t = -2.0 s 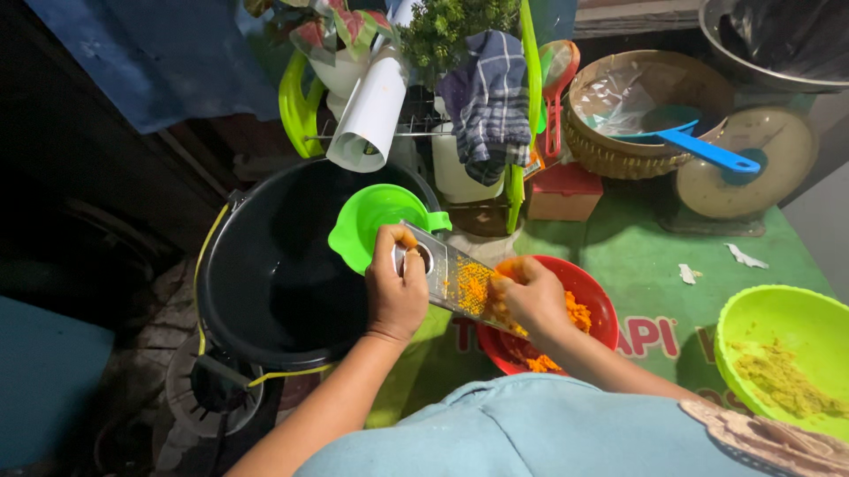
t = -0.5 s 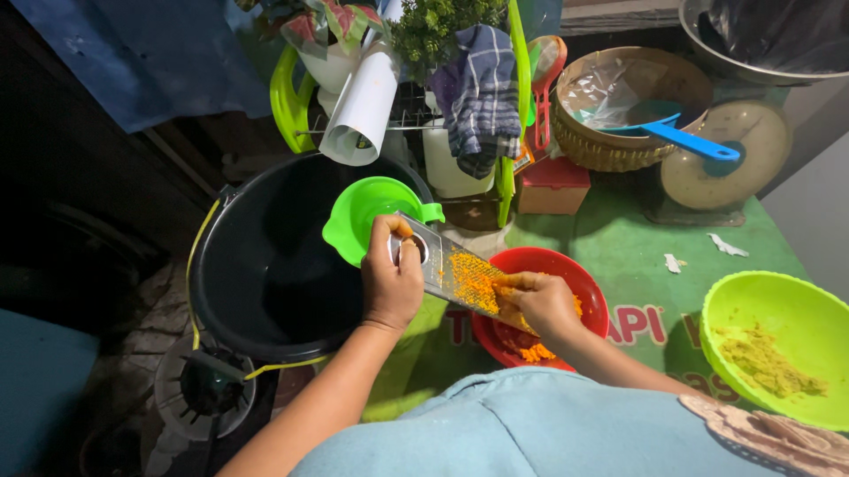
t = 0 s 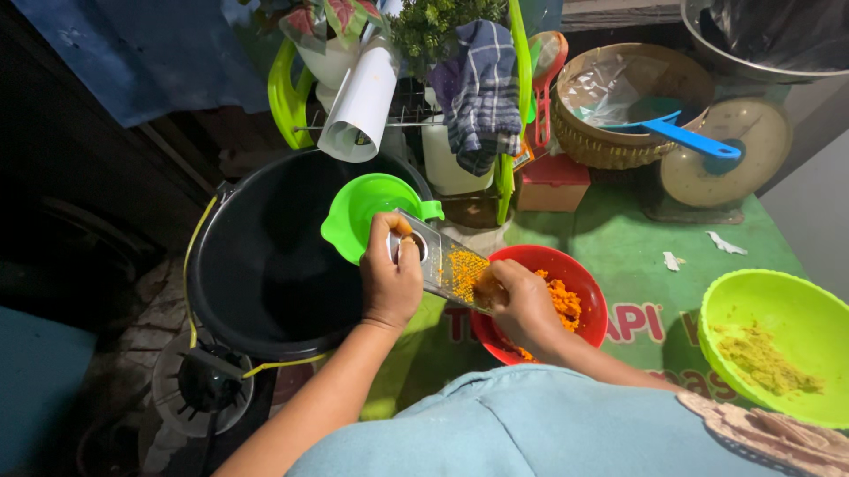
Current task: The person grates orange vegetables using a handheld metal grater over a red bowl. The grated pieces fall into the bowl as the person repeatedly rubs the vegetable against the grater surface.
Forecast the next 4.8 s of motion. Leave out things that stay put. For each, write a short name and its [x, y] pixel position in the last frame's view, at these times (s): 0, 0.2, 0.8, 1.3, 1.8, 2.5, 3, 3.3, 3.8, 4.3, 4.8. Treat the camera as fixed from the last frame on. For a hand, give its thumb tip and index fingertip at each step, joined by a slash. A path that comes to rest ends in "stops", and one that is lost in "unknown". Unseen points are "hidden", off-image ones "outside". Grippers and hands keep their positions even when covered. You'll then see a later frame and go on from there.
small orange turmeric piece: [486, 285] [511, 292] [495, 285] [481, 281] [476, 280] [486, 272] [478, 265] [507, 279] stops
right hand: [499, 291]/[493, 281] [512, 298]/[512, 292] [503, 298]/[498, 285] [496, 294]/[483, 279] [486, 288]/[478, 279] [490, 277]/[487, 269] [489, 270]/[486, 261] [508, 276]/[509, 271] [499, 272]/[501, 267] [498, 275]/[498, 268] [500, 284]/[501, 278]

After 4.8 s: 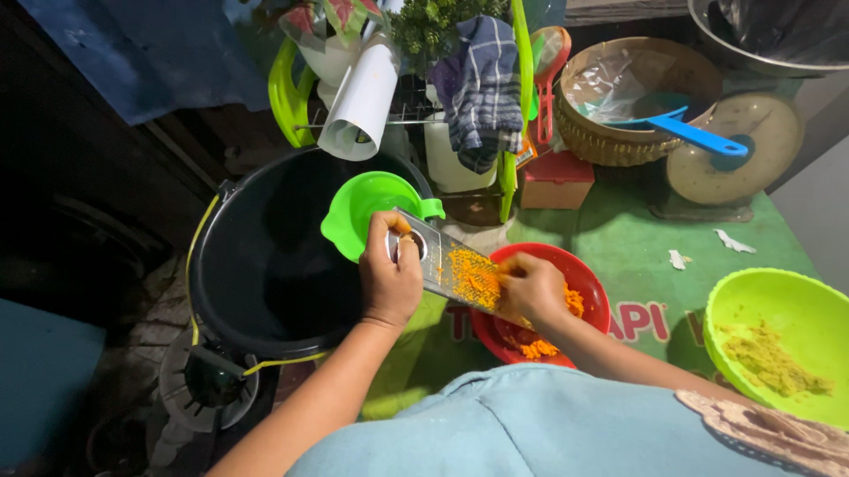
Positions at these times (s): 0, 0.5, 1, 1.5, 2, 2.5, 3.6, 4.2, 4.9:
small orange turmeric piece: [503, 273] [496, 270] [520, 283] [490, 263] [486, 265] [476, 266] [511, 285] hidden hidden
right hand: [501, 279]/[502, 273] [496, 276]/[496, 268] [525, 287]/[518, 280] [500, 274]/[496, 267] [499, 277]/[493, 264] [494, 281]/[484, 267] [508, 296]/[500, 289] [562, 306]/[550, 279] [558, 337]/[558, 327]

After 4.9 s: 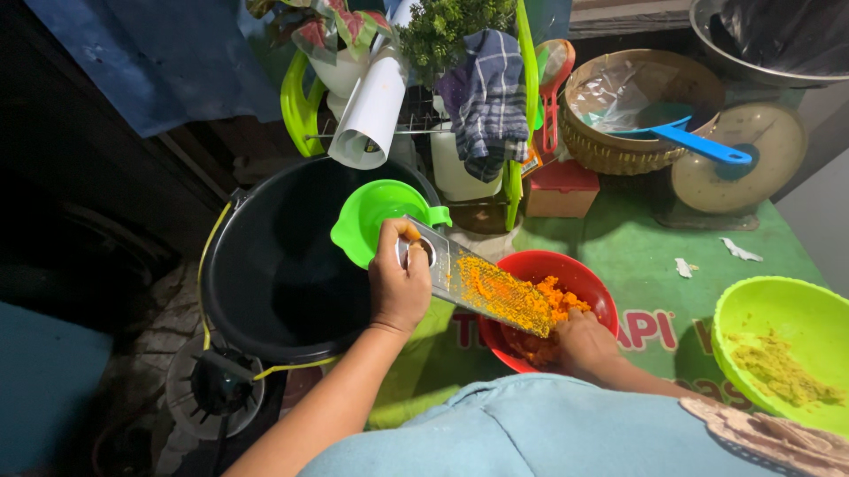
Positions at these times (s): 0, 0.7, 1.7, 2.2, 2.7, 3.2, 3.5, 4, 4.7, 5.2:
small orange turmeric piece: hidden [523, 285] [519, 290] [486, 279] [484, 276] [484, 274] [506, 279] [495, 273] [486, 278] [489, 284]
right hand: [565, 348]/[565, 338] [529, 294]/[526, 284] [521, 299]/[515, 285] [494, 288]/[492, 284] [488, 282]/[487, 277] [490, 281]/[488, 277] [503, 280]/[504, 277] [493, 275]/[493, 274] [488, 286]/[485, 282] [494, 292]/[490, 290]

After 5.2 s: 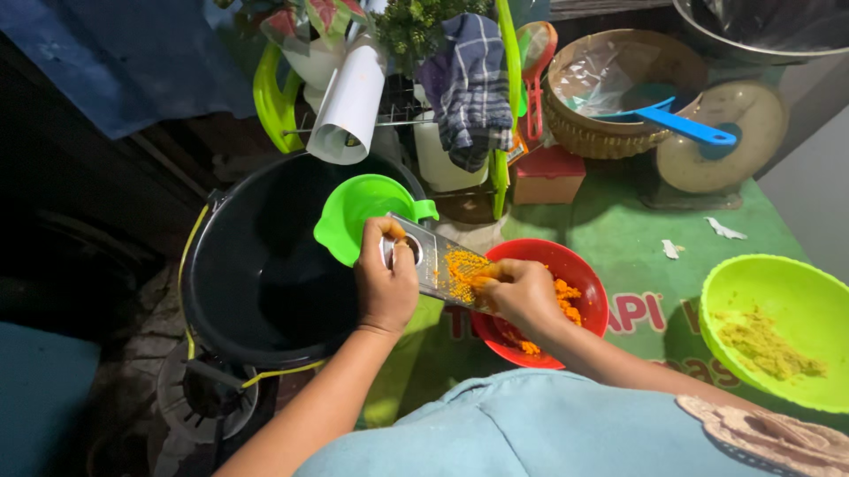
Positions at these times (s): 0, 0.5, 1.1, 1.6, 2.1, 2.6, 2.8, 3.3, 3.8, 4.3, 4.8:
small orange turmeric piece: [479, 277] [536, 292] [521, 283] [507, 273] [501, 269] [475, 259] [497, 264] [514, 272] [532, 279] [525, 285] [500, 275]
right hand: [484, 285]/[480, 283] [531, 297]/[527, 294] [514, 284]/[512, 281] [500, 272]/[500, 270] [499, 270]/[497, 266] [479, 261]/[477, 255] [494, 265]/[493, 262] [510, 272]/[506, 268] [523, 281]/[520, 274] [518, 284]/[515, 281] [498, 279]/[494, 276]

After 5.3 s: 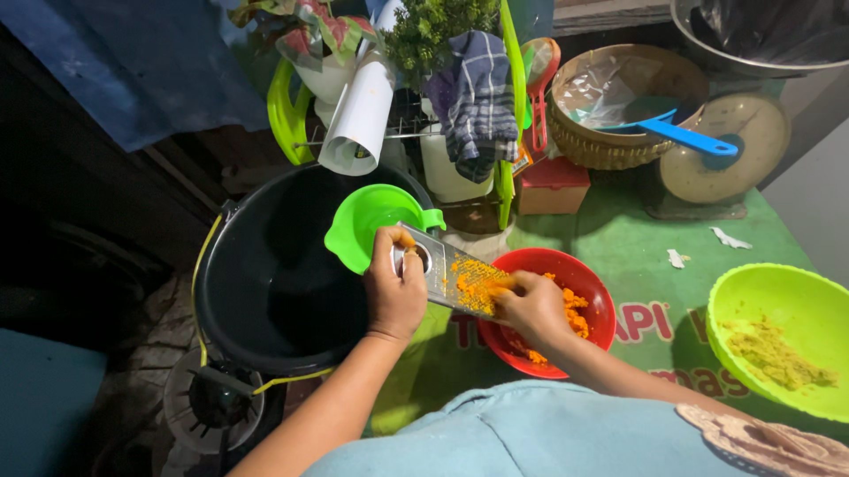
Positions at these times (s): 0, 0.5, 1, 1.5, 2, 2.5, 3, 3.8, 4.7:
small orange turmeric piece: [501, 288] [530, 308] [523, 298] [495, 287] [518, 290] [511, 290] [498, 290] [524, 300] [530, 302]
right hand: [501, 294]/[494, 291] [541, 305]/[534, 296] [525, 301]/[515, 293] [502, 292]/[494, 288] [519, 289]/[514, 288] [514, 299]/[511, 292] [501, 299]/[495, 288] [520, 308]/[523, 302] [528, 304]/[530, 302]

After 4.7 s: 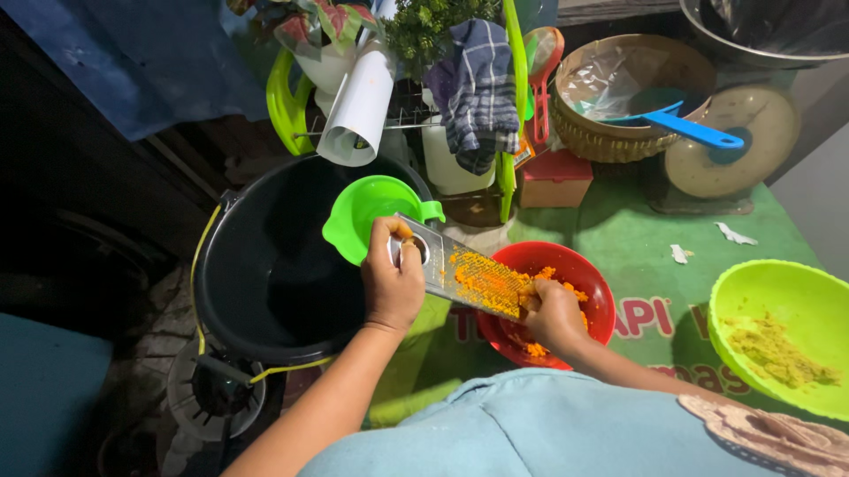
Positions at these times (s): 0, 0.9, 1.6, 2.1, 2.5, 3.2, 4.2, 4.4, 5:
small orange turmeric piece: [529, 295] [520, 293] [507, 290] [507, 290] [510, 289] [487, 283] [483, 279] [504, 285] [512, 281]
right hand: [527, 297]/[529, 295] [519, 300]/[522, 287] [509, 295]/[509, 291] [511, 299]/[507, 292] [508, 296]/[515, 292] [503, 296]/[498, 288] [500, 287]/[494, 278] [502, 293]/[505, 286] [506, 283]/[509, 276]

